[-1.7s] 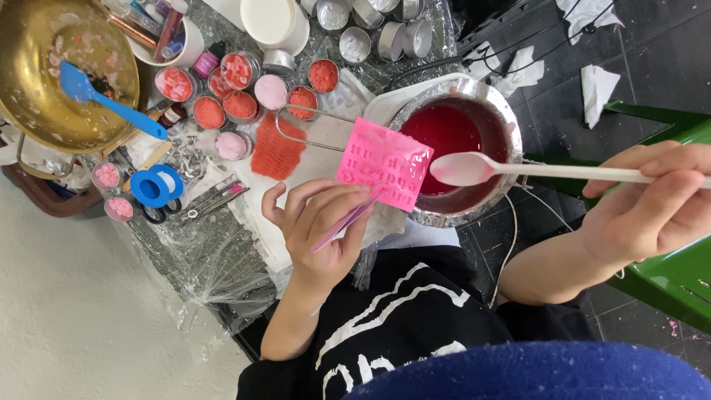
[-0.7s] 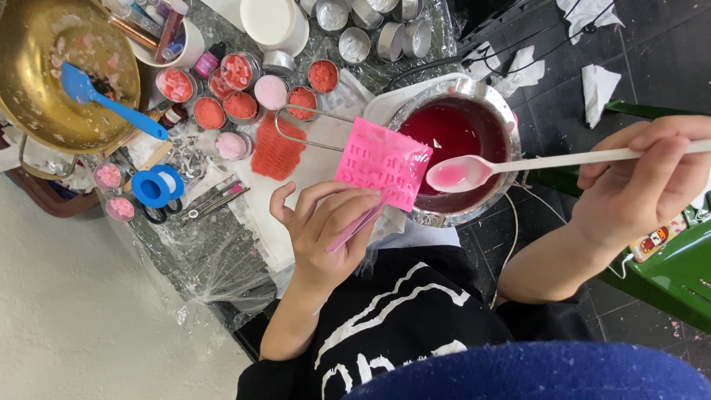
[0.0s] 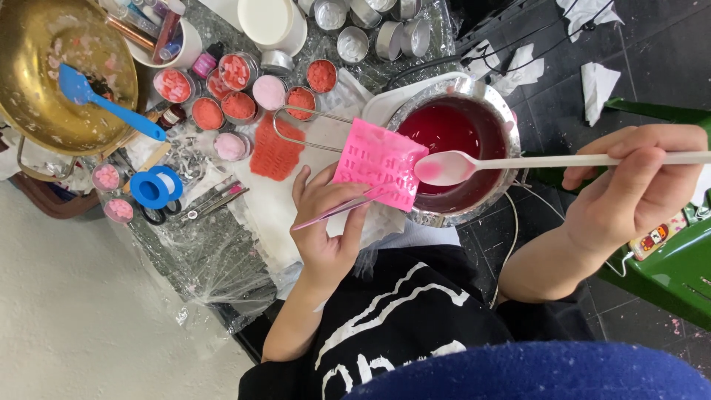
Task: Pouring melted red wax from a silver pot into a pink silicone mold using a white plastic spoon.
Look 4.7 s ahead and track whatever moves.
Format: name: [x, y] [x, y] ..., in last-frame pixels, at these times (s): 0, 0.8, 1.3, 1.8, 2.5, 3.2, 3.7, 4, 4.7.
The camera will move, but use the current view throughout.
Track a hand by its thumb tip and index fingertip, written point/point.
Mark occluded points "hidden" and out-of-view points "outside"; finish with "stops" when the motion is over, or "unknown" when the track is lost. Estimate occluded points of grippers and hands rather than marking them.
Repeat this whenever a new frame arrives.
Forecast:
white plastic spoon: [564, 161] [563, 178] [571, 171] [548, 152] [549, 153] [557, 153] [562, 152] [566, 169] [562, 177]
pink tweezers: [333, 211] [332, 206] [330, 206] [328, 204] [386, 232] [390, 237] [360, 239] [372, 239] [373, 239]
left hand: [367, 200]/[357, 191] [365, 198]/[355, 191] [365, 199]/[354, 190] [365, 199]/[355, 190] [392, 205]/[398, 194] [401, 206]/[403, 198] [380, 210]/[379, 199] [388, 209]/[389, 200] [387, 212]/[387, 204]
right hand: [655, 149]/[628, 150] [654, 181]/[632, 161] [665, 178]/[642, 162] [591, 137]/[576, 139] [589, 138]/[570, 143] [607, 138]/[584, 144] [609, 128]/[589, 131] [673, 152]/[632, 152] [649, 173]/[628, 159]

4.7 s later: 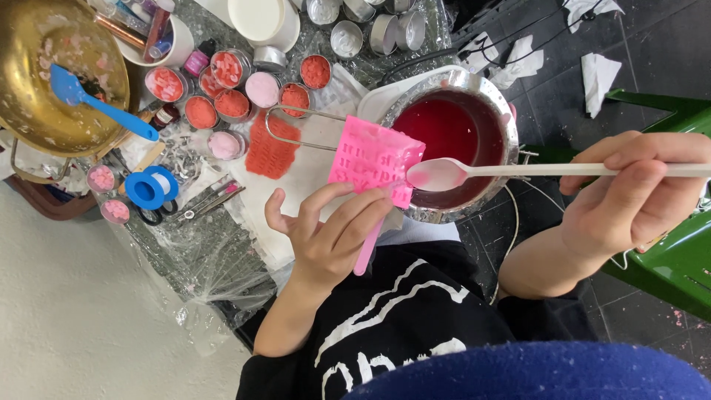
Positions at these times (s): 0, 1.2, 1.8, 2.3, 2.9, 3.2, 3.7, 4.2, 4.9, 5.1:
white plastic spoon: [564, 170] [562, 176] [562, 183] [562, 192] [566, 187] [567, 187] [582, 153] [572, 152] [567, 170] [569, 167]
right hand: [655, 165]/[633, 151] [657, 176]/[639, 159] [655, 189]/[637, 168] [639, 206]/[627, 186] [649, 200]/[634, 175] [653, 199]/[638, 177] [680, 153]/[640, 145] [657, 123]/[623, 137] [670, 156]/[634, 152] [665, 157]/[640, 146]

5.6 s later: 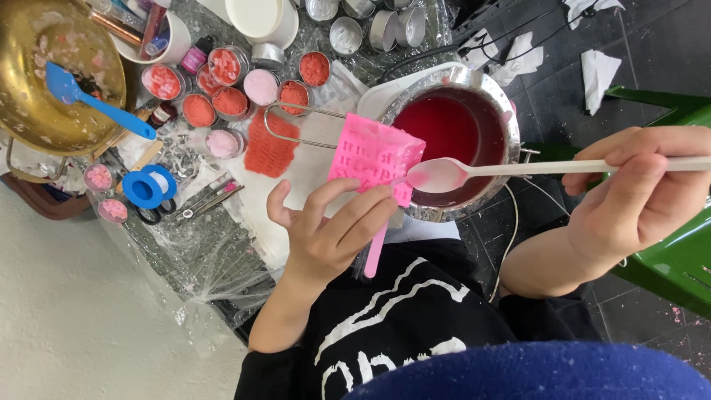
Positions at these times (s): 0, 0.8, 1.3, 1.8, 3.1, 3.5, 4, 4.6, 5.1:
white plastic spoon: [564, 168] [564, 178] [566, 184] [577, 177] [573, 163] [566, 178] stops
pink tweezers: [378, 238] [377, 240] [370, 242] [365, 241] [353, 241] [349, 235] [348, 234] [376, 240] [374, 239]
left hand: [386, 203]/[392, 198] [384, 202]/[388, 201] [381, 209]/[384, 204] [380, 207]/[383, 201] [375, 204]/[373, 201] [368, 201]/[368, 195] [367, 202]/[367, 196] [391, 205]/[391, 202] [387, 204]/[390, 199]
right hand: [654, 160]/[636, 146] [655, 181]/[640, 165] [653, 190]/[633, 171] [683, 186]/[647, 170] [668, 158]/[636, 153] [685, 169]/[642, 159] [654, 201]/[636, 177] [646, 198]/[629, 175] [655, 194]/[638, 173]

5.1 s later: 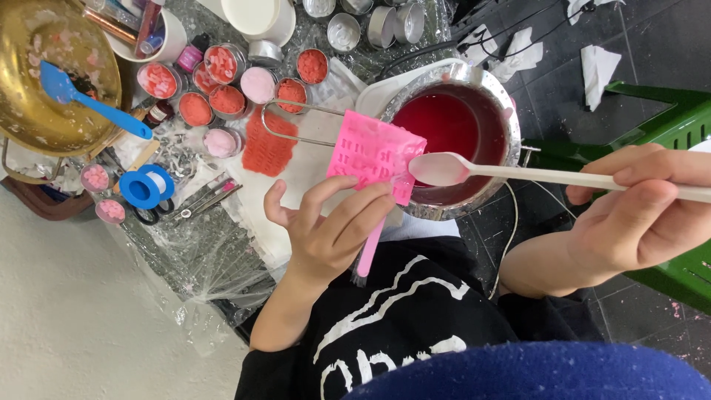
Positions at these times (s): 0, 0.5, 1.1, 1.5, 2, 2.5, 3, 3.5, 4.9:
white plastic spoon: [569, 178] [573, 178] [583, 154] [553, 140] [562, 138] [571, 148] [571, 150] [564, 166] [585, 153]
pink tweezers: [373, 237] [361, 246] [349, 237] [384, 240] [341, 241] [381, 239] [348, 244] [341, 236] [312, 212]
left hand: [386, 202]/[389, 196] [378, 208]/[381, 203] [366, 203]/[369, 195] [385, 200]/[396, 195] [363, 202]/[362, 196] [387, 203]/[394, 197] [365, 204]/[367, 198] [359, 201]/[361, 193] [344, 205]/[329, 193]
right hand: [660, 190]/[642, 170] [680, 190]/[644, 168] [671, 152]/[640, 140] [590, 117]/[572, 129] [602, 115]/[584, 126] [668, 132]/[635, 133] [670, 133]/[632, 137] [674, 157]/[639, 146] [654, 150]/[630, 146]

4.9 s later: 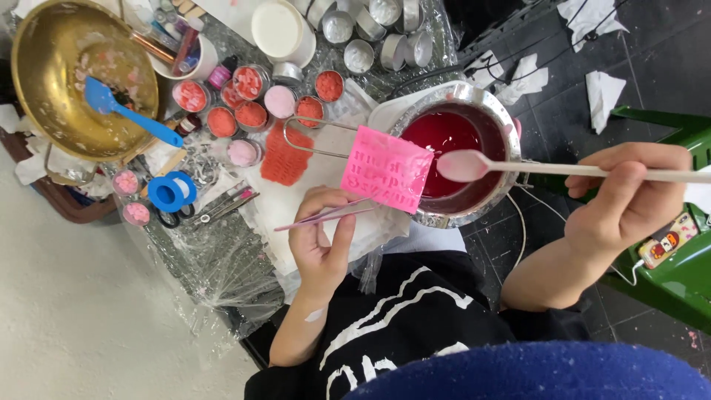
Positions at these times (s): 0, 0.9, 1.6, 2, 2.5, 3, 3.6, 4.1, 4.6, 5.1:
white plastic spoon: [578, 170] [595, 167] [601, 163] [604, 159] [599, 156] [596, 158] [559, 152] [619, 162] [612, 164] [605, 167]
pink silicone alphabet mold: [388, 169] [388, 169] [388, 169] [388, 169] [388, 169] [409, 179] [402, 190] [429, 190] [443, 183] [440, 177]
pink tweezers: [327, 218] [298, 223] [313, 204] [327, 207] [321, 199] [316, 186] stops
left hand: [356, 214]/[343, 201] [314, 225]/[299, 208] [322, 207]/[296, 193] [327, 209]/[303, 190] [326, 200]/[307, 181] [381, 196]/[381, 184] [359, 174]/[365, 164] [387, 167]/[389, 143] [399, 169]/[398, 145] [400, 165]/[397, 141]
right hand: [639, 166]/[619, 164] [707, 162]/[663, 161] outside/[669, 154] [709, 153]/[667, 155] [676, 144]/[645, 153] [661, 144]/[633, 151] [605, 134]/[589, 146] [704, 154]/[663, 158] [710, 168]/[666, 162] [694, 169]/[654, 161]

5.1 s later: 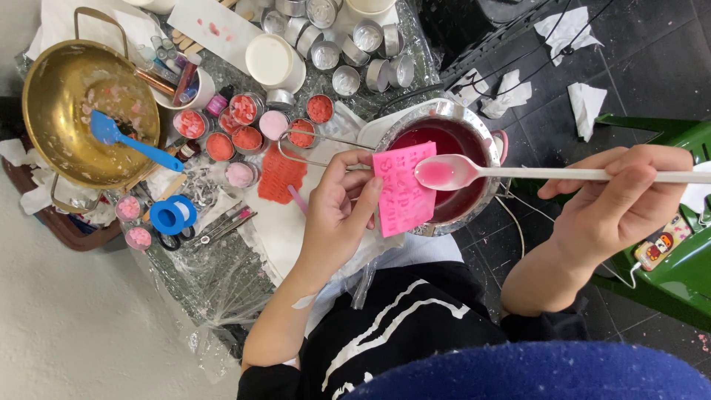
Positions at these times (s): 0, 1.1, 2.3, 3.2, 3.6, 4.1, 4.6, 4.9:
white plastic spoon: [569, 173] [566, 183] [559, 198] [536, 162] [572, 170] [560, 170] [561, 172] [562, 177]
left hand: [379, 181]/[376, 159] [378, 182]/[375, 160] [373, 188]/[368, 166] [370, 189]/[365, 168] [374, 193]/[368, 170] [375, 194]/[370, 172] stops
right hand: [646, 171]/[613, 166] [652, 199]/[636, 173] [639, 219]/[626, 186] [568, 139]/[553, 151] [673, 159]/[634, 162] [647, 171]/[620, 164] [659, 168]/[624, 166] [668, 178]/[631, 174]

